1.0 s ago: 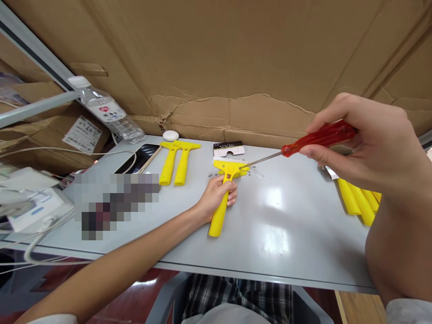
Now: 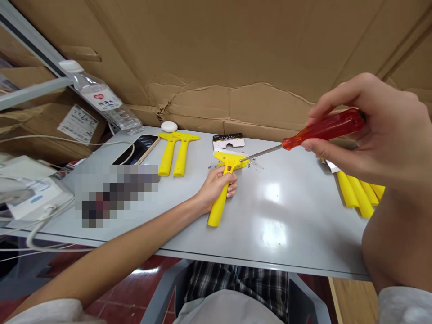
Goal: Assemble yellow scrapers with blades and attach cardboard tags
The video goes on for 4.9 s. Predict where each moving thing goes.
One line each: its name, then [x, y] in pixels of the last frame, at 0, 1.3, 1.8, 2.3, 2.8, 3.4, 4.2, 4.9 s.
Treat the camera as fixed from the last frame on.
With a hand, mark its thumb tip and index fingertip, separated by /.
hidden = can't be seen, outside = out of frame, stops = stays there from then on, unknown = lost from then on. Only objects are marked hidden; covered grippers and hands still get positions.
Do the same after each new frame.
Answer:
right hand: [307, 147]/[315, 126] [303, 152]/[314, 120] [302, 153]/[311, 129] [306, 148]/[311, 135] [310, 145]/[321, 139] [314, 142]/[310, 140] [309, 151]/[312, 136] [306, 151]/[309, 126]

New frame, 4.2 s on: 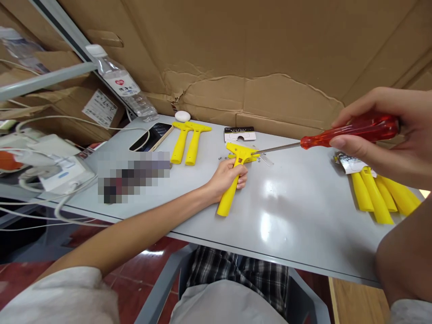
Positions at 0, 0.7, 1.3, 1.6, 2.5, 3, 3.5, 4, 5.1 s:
red-handled screwdriver: [323, 140] [322, 134] [322, 136] [323, 133] [320, 131] [322, 134] [325, 133] [324, 137] [321, 136]
right hand: [330, 145]/[334, 129] [327, 145]/[333, 118] [327, 150]/[328, 112] [329, 140]/[329, 118] [330, 138]/[325, 129] [327, 143]/[334, 120] [328, 140]/[338, 106] [324, 140]/[339, 108] [319, 140]/[343, 122]

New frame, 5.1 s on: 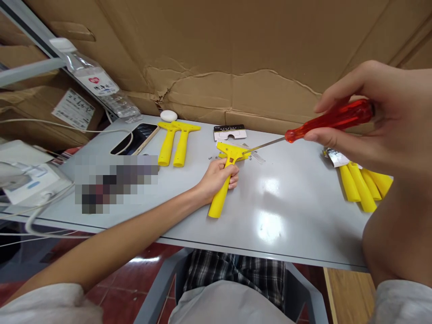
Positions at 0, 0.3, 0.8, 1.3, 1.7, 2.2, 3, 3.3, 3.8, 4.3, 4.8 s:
yellow plastic scraper: [223, 179] [223, 178] [224, 179] [224, 179] [224, 179] [223, 179] [222, 179] [222, 181] [224, 179] [239, 192] [249, 198]
red-handled screwdriver: [306, 130] [307, 131] [304, 134] [308, 135] [304, 135] [305, 137] [331, 124] [307, 137] [287, 149] [283, 151] [279, 152]
left hand: [241, 173]/[231, 171] [241, 172]/[231, 171] [241, 172]/[231, 171] [241, 173]/[231, 172] [239, 173]/[230, 173] [240, 174]/[230, 171] [241, 174]/[230, 172] [238, 173]/[235, 172] [236, 182]/[250, 158] [248, 194]/[249, 196] [242, 169]/[243, 172]
right hand: [305, 134]/[326, 114] [310, 139]/[318, 119] [297, 139]/[307, 128] [304, 147]/[309, 130] [294, 130]/[312, 133] [304, 141]/[307, 132] [331, 116]/[340, 111] [315, 132]/[322, 134] [292, 156]/[302, 153] [293, 161]/[290, 156] [288, 156]/[285, 154]

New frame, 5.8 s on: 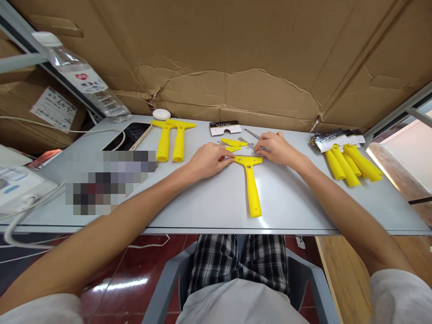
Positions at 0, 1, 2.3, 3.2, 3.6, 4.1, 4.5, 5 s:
left hand: [233, 159]/[235, 158] [232, 161]/[233, 159] [223, 173]/[227, 164] [223, 173]/[233, 163] [224, 173]/[234, 166] [224, 173]/[233, 166] [224, 173]/[232, 166] [264, 188]/[261, 182]
right hand: [260, 151]/[256, 154] [257, 161]/[255, 161] [267, 179]/[265, 161] [264, 158]/[254, 158] [263, 160]/[253, 159] [263, 162]/[252, 161] [265, 162]/[254, 162] [272, 159]/[263, 159]

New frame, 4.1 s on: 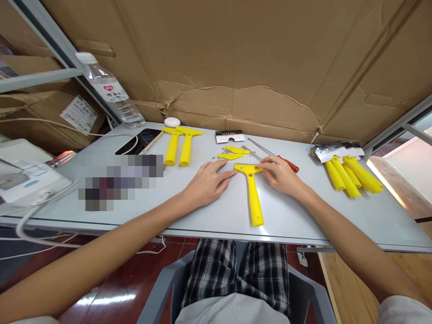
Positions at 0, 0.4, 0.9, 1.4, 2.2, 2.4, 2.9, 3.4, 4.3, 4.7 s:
yellow plastic scraper: [253, 193] [253, 192] [253, 192] [226, 191] [226, 180] [236, 170] [237, 177] [237, 181] stops
left hand: [226, 178]/[235, 172] [226, 178]/[234, 172] [265, 194]/[262, 188] [232, 189]/[237, 184] [240, 177]/[251, 164] [247, 162]/[249, 145] [245, 170]/[251, 156] [248, 174]/[251, 160] [250, 175]/[253, 163] [251, 175]/[253, 162]
right hand: [265, 169]/[254, 168] [266, 168]/[255, 168] [273, 167]/[264, 166] [273, 167]/[264, 167] [274, 164]/[265, 163] [270, 159]/[262, 157] [263, 153]/[258, 156] [265, 155]/[263, 158] [258, 163]/[257, 166] [256, 163]/[255, 166]

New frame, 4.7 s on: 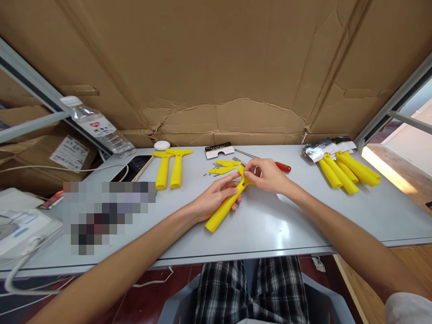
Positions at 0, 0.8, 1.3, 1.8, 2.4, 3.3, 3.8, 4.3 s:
yellow plastic scraper: [229, 200] [228, 201] [228, 201] [229, 200] [225, 189] stops
red-handled screwdriver: [265, 160] [265, 160] [265, 160] [265, 160] [265, 161] [282, 143] stops
left hand: [242, 188]/[244, 173] [241, 189]/[246, 173] [241, 190]/[246, 173] [240, 191]/[246, 174] [233, 179]/[233, 163] [231, 178]/[231, 165] stops
right hand: [247, 174]/[246, 177] [249, 173]/[245, 176] [247, 173]/[245, 175] [249, 169]/[240, 167] [275, 168]/[276, 157] [292, 129]/[309, 126] [287, 133]/[300, 126] [286, 135]/[303, 130]

